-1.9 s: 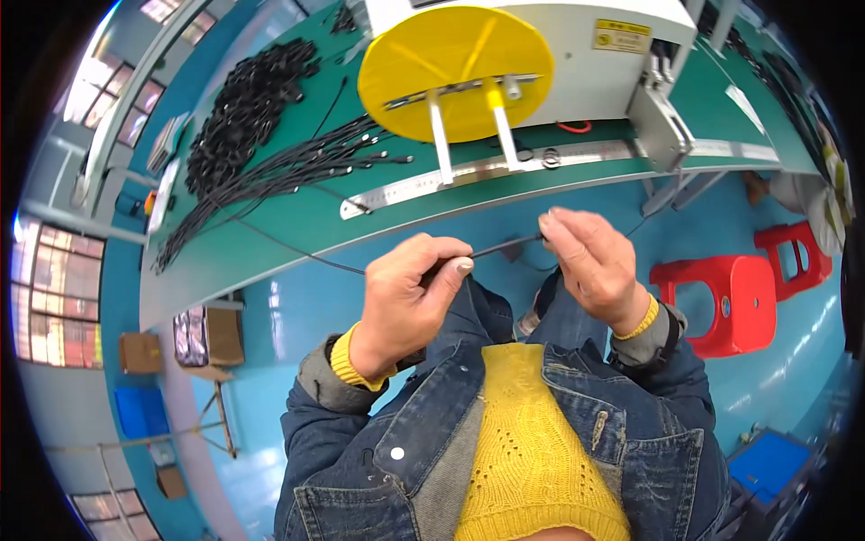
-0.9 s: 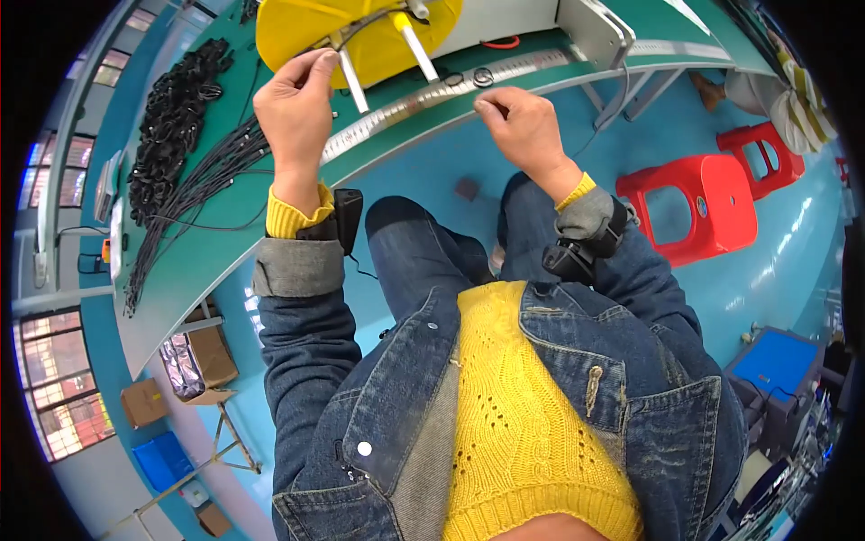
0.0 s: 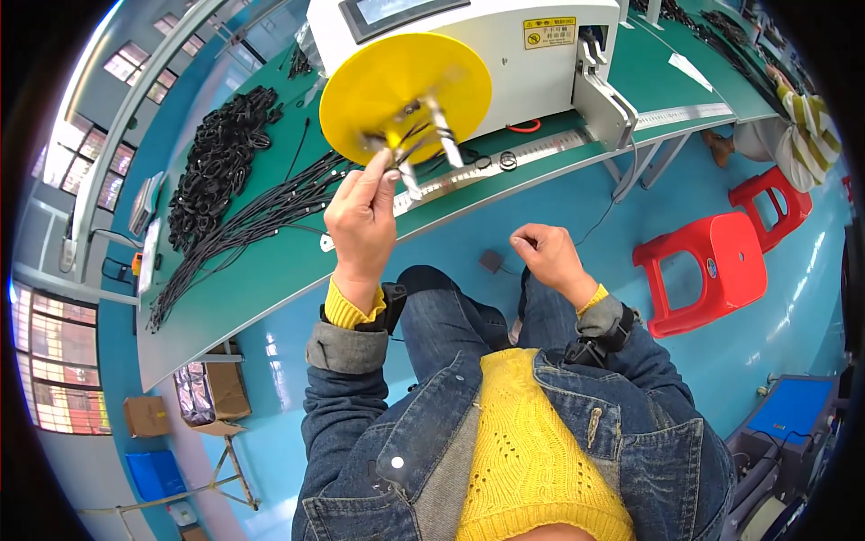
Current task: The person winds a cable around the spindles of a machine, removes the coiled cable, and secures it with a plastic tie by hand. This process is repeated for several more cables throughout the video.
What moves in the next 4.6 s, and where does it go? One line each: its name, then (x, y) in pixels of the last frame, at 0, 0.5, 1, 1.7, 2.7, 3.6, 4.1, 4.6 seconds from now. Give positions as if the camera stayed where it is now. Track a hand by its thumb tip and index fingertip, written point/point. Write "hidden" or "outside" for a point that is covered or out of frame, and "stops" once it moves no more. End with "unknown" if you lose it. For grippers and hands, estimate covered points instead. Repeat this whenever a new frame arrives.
black cable: (412, 146) (424, 152) (428, 135) (426, 149) (423, 164) (431, 160) (448, 164) (434, 155)
left hand: (392, 172)/(384, 153) (399, 182)/(395, 156) (426, 166)/(414, 144) (421, 182)/(401, 148) (403, 188)/(395, 160) (418, 202)/(399, 176) (463, 190)/(425, 126) (429, 180)/(392, 131)
right hand: (516, 240)/(516, 239) (515, 242)/(515, 241) (480, 184)/(481, 177) (464, 166)/(465, 165) (464, 190)/(465, 185) (466, 169)/(469, 171) (477, 178)/(481, 177) (469, 176)/(467, 152)

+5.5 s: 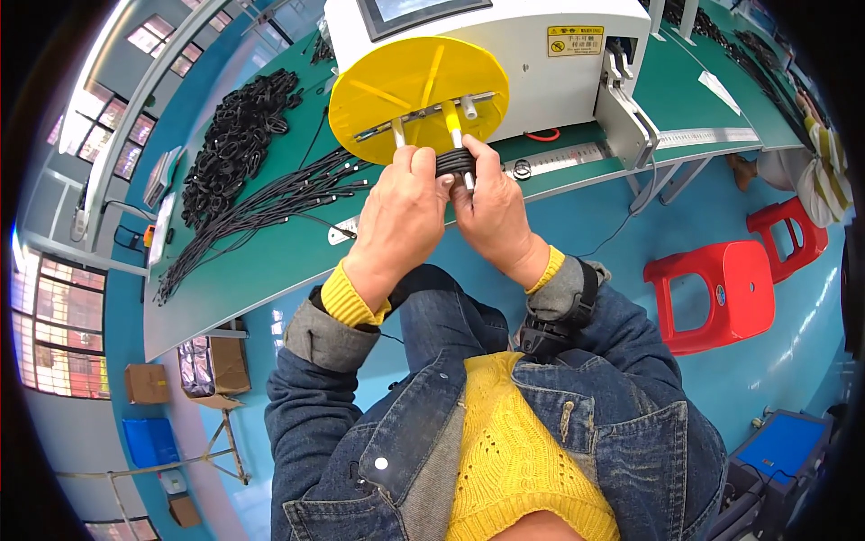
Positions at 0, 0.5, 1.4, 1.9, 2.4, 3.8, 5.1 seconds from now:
black cable: (443, 164) (463, 267) (470, 317) (469, 314) (465, 311) (457, 245) (469, 289)
small black ring tie: (522, 169) (522, 169) (522, 169) (522, 169) (522, 169) (515, 172) (466, 291)
left hand: (444, 182)/(431, 161) (458, 285)/(448, 271) (497, 318)/(483, 334) (489, 307)/(485, 331) (482, 325)/(482, 336) (478, 247)/(481, 252) (481, 315)/(482, 310)
right hand: (456, 180)/(470, 135) (480, 263)/(483, 248) (475, 308)/(478, 294) (475, 304)/(478, 294) (474, 307)/(475, 298) (518, 175)/(522, 173) (481, 311)/(469, 278)

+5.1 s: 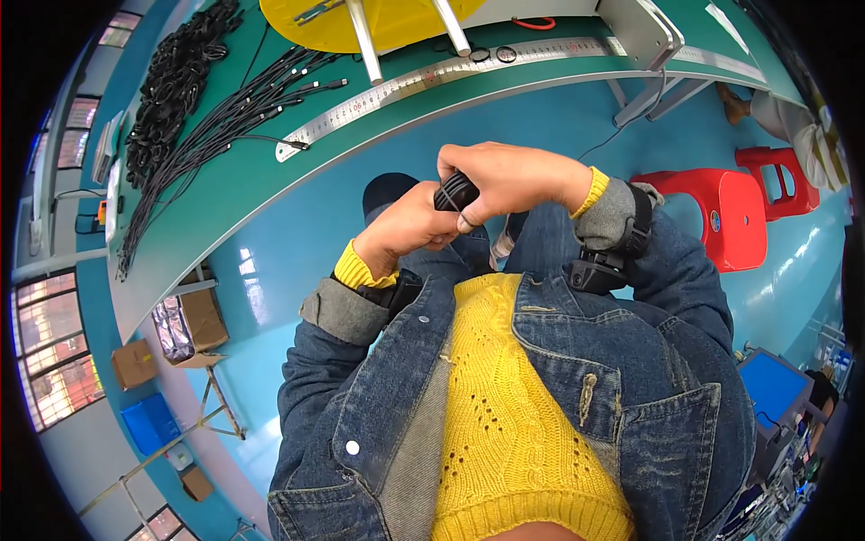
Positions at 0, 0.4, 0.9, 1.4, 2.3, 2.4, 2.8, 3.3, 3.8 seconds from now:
left hand: (471, 225)/(470, 220) (453, 215)/(471, 194) (442, 202)/(457, 194) (444, 200)/(449, 197) (443, 196)/(445, 199) (446, 196)/(448, 200) (443, 194)/(444, 194) (460, 208)/(458, 209) (473, 214)/(460, 196)
right hand: (471, 221)/(453, 181) (474, 188)/(472, 182) (480, 175)/(485, 171) (473, 174)/(481, 169) (471, 185)/(479, 178) (472, 183)/(482, 177) (470, 185)/(479, 178) (466, 184)/(467, 172) (448, 177)/(461, 183)

